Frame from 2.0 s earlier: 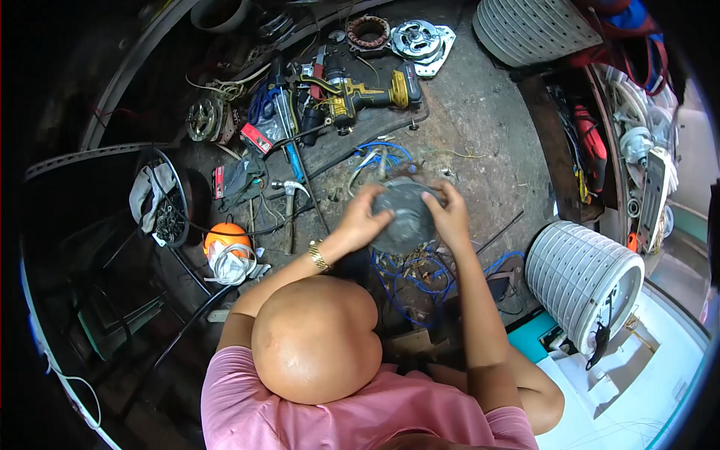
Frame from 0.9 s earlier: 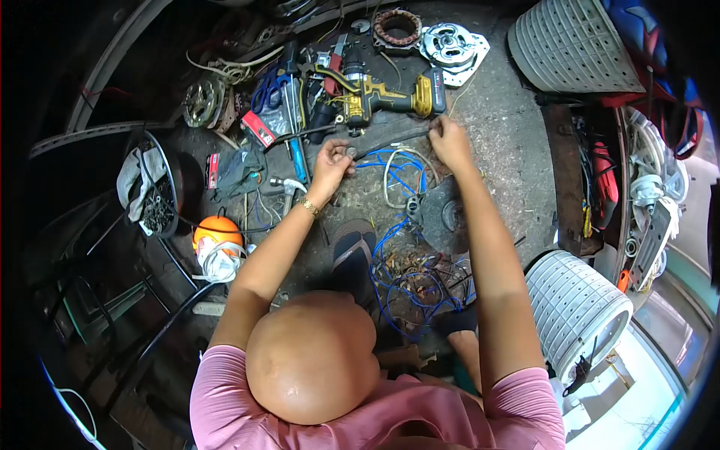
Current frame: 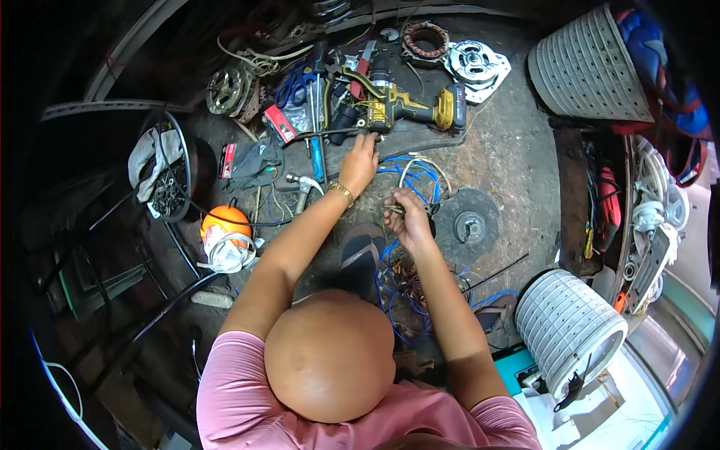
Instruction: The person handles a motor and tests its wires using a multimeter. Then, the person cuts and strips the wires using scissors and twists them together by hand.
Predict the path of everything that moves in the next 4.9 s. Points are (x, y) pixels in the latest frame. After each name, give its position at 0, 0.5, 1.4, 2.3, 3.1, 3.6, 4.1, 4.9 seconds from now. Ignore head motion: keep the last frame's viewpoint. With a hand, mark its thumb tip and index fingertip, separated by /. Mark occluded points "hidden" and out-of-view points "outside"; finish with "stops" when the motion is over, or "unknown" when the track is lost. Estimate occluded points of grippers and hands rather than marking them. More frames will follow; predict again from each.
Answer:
gray electric motor with round disc and lead wires: (465, 226) (465, 226) (480, 211) (498, 204) (496, 205) (467, 219) (493, 205) (494, 193)
left hand: (376, 152)/(376, 139) (354, 160)/(351, 154) (442, 219)/(434, 203) (462, 218)/(468, 194) (432, 151)/(417, 129) (424, 175)/(423, 186) (363, 190)/(380, 192) (456, 220)/(467, 216)
right hand: (396, 194)/(394, 193) (373, 149)/(395, 128) (499, 221)/(517, 210) (529, 214)/(536, 204) (524, 214)/(533, 202) (479, 244)/(485, 212) (516, 232)/(500, 211) (416, 289)/(409, 279)

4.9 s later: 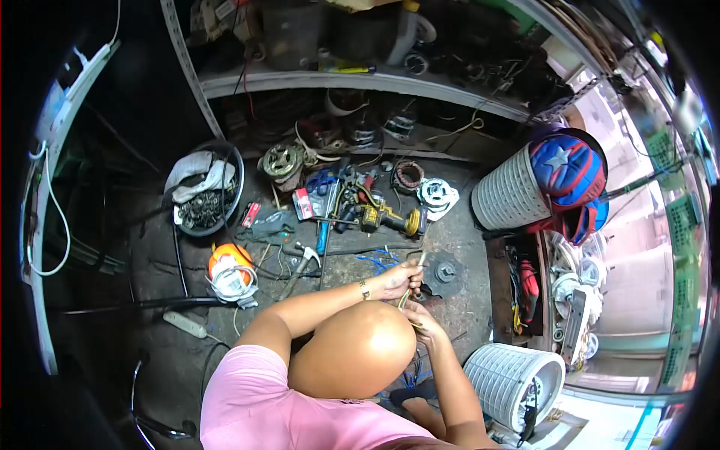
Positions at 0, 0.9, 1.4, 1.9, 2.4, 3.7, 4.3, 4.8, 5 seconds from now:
analog multimeter: hidden hidden hidden hidden hidden (709, 245) (595, 333) (477, 359) (498, 372)
red and black test probes: hidden hidden hidden hidden hidden hidden (532, 299) (423, 320) (421, 343)
left hand: (423, 266)/(429, 265) (405, 279)/(416, 269) (308, 155)/(310, 144) (240, 45)/(235, 40) (407, 172)/(416, 164) (504, 226)/(505, 221) (538, 285)/(531, 235) (450, 278)/(450, 274) (461, 293)/(465, 286)
right hand: (398, 306)/(391, 305) (430, 294)/(434, 293) (469, 324)/(475, 326) (475, 335)/(477, 340) (620, 259)/(631, 257) (707, 241)/(713, 255) (525, 325)/(532, 317) (500, 335)/(521, 325) (498, 359)/(462, 329)

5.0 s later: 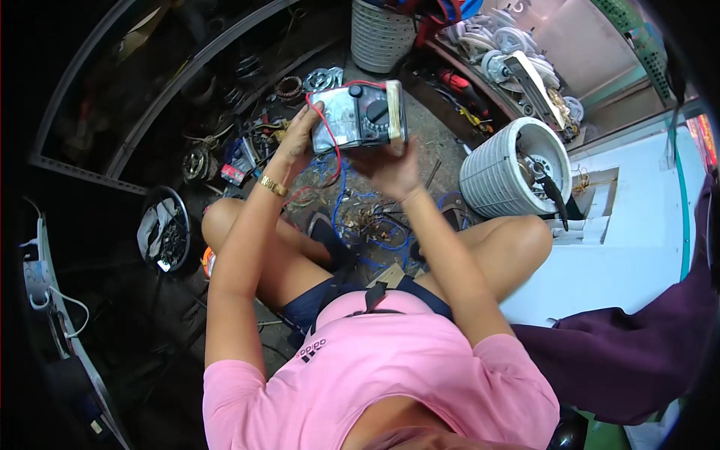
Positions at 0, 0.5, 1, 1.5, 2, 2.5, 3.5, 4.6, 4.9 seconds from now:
gray electric motor with round disc and lead wires: (366, 131) (366, 131) (366, 131) (366, 131) (366, 131) (366, 131) (366, 131) (349, 158) (341, 162)
analog multimeter: (357, 116) (307, 142) (392, 207) (394, 201) stops
red and black test probes: (334, 169) (410, 200) (487, 171) (453, 140) (410, 156) (420, 163) (417, 193) (441, 160) (438, 160)
left hand: (318, 106)/(327, 102) (295, 144)/(281, 146) (385, 192)/(376, 183) (380, 179)/(376, 164) (412, 155)/(417, 156) (416, 164)/(415, 160) (413, 195)/(414, 194) (327, 158)/(328, 160) (315, 172)/(317, 175)
right hand: (418, 132)/(359, 132) (411, 208)/(412, 201) (484, 160)/(468, 138) (454, 139)/(450, 125) (421, 162)/(423, 160) (429, 160)/(431, 161) (420, 182)/(417, 184) (443, 148)/(436, 145) (437, 153)/(431, 149)

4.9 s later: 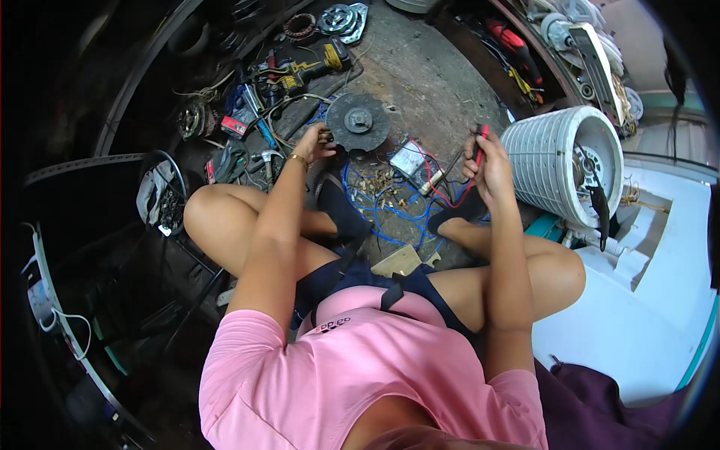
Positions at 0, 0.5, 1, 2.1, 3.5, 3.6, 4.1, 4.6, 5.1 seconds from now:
red and black test probes: (479, 146) (482, 141) (401, 158) (361, 219) (366, 198) (364, 196) stops
left hand: (326, 127)/(328, 131) (287, 139)/(286, 136) (311, 169)/(310, 159) (347, 206)/(352, 201) (355, 215)/(349, 206) (353, 212)/(348, 204) (343, 204)/(340, 198) (347, 209)/(345, 202) (347, 208)/(348, 201)
right hand: (480, 137)/(471, 128) (482, 130)/(475, 122) (392, 159)/(389, 154) (348, 224)/(361, 209) (350, 203)/(349, 193) (352, 200)/(353, 195) (367, 202)/(361, 199) (356, 201)/(352, 191) (358, 197)/(354, 192)

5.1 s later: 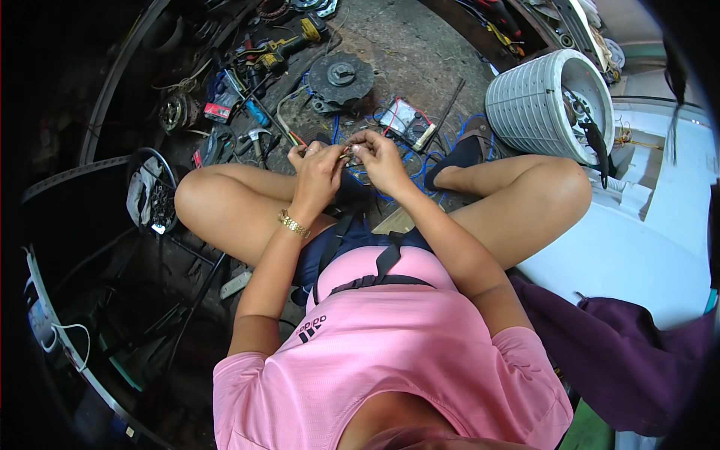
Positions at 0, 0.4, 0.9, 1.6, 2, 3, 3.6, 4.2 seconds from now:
analog multimeter: (407, 124) (407, 124) (407, 124) (407, 124) (407, 124) (407, 124) (406, 115) (412, 25)
red and black test probes: (357, 151) (359, 153) (353, 158) (355, 156) (362, 150) (418, 99) (421, 123) (422, 32)
left hand: (344, 158)/(345, 151) (342, 156)/(341, 151) (340, 157)/(342, 151) (342, 155)/(344, 149) (344, 147)/(344, 144) (408, 152)/(403, 141) (257, 20)/(265, 3) (322, 78)/(313, 76)
right hand: (354, 147)/(349, 144) (357, 161)/(356, 149) (350, 154)/(347, 152) (351, 154)/(348, 149) (349, 158)/(354, 138) (410, 93)/(427, 87) (402, 133)/(411, 110) (417, 39)/(418, 17)

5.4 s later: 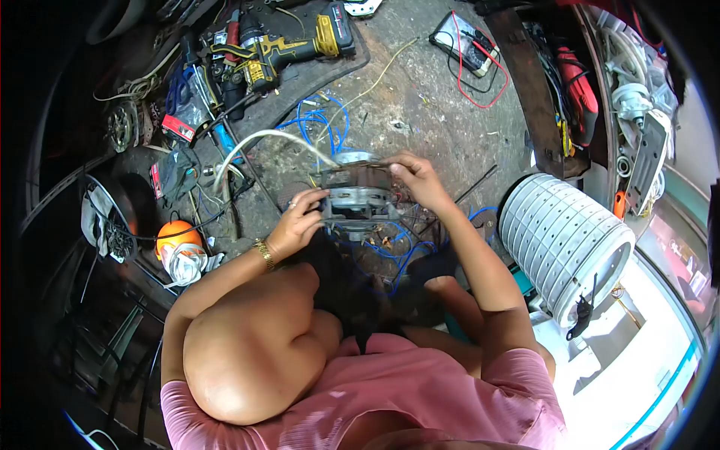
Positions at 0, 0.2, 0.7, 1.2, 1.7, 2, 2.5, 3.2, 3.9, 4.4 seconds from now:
gray electric motor with round disc and lead wires: (359, 196) (346, 196) (346, 190) (343, 190) (346, 191) (347, 189) (330, 155) (445, 124) (415, 191) (415, 191)
left hand: (321, 223)/(314, 220) (306, 224)/(309, 224) (308, 217)/(310, 215) (308, 217)/(311, 214) (310, 219)/(314, 213) (313, 216)/(315, 208) (302, 177)/(293, 154) (231, 198)/(235, 190) (233, 207)/(257, 182) (297, 222)/(304, 222)
right hand: (391, 166)/(382, 165) (359, 176)/(359, 174) (361, 164)/(373, 149) (365, 165)/(376, 162) (357, 244)/(366, 230) (341, 223)/(362, 217) (332, 164)/(353, 132) (466, 141)/(471, 105) (264, 225)/(264, 222) (286, 212)/(289, 208)

